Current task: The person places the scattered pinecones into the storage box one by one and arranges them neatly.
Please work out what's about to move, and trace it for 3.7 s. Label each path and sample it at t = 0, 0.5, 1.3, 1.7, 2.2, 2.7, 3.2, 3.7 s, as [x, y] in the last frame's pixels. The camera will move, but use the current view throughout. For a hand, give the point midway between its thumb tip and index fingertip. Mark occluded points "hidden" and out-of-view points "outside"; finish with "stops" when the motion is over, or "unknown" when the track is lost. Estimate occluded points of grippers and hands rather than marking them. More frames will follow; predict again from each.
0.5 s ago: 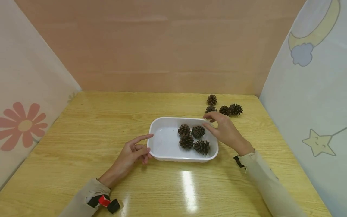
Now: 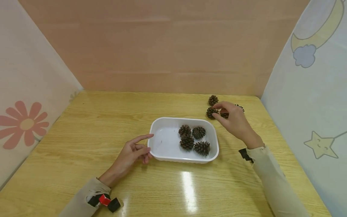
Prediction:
brown pinecone: [240, 108] [240, 108] [236, 110] [236, 110] [237, 110] [237, 109] [238, 105] [226, 103]
right hand: [217, 111] [236, 97] [238, 108] [238, 109] [238, 110] [239, 108] [240, 105] [228, 102]

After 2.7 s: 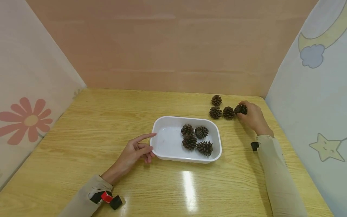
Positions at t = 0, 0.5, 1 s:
brown pinecone: [241, 110] [242, 106] [230, 104]
right hand: [242, 109] [244, 105] [231, 103]

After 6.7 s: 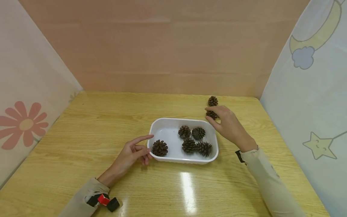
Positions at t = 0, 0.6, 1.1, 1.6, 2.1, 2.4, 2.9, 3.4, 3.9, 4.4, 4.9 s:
brown pinecone: [225, 113] [225, 113] [225, 113] [225, 116] [225, 116] [225, 116] [226, 112] [225, 109] [219, 108] [213, 110] [205, 115]
right hand: [209, 114] [225, 108] [228, 112] [227, 114] [227, 115] [227, 115] [228, 112] [226, 108] [220, 108] [214, 110] [205, 116]

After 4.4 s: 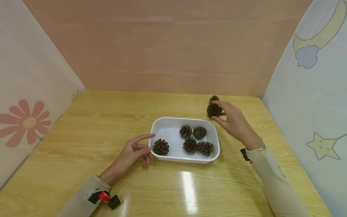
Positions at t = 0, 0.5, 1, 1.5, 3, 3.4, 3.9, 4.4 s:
brown pinecone: [215, 110] [207, 115] [197, 125] [184, 134] [178, 143] stops
right hand: [216, 110] [207, 116] [196, 126] [184, 136] [177, 145] [178, 143] [185, 134] [201, 119]

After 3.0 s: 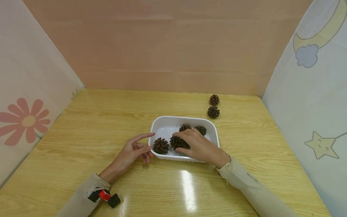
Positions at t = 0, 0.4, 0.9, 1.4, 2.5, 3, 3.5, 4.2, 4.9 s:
right hand: [176, 144] [178, 142] [184, 133] [201, 118] [217, 112] [220, 116] [220, 117] [221, 116] [219, 113]

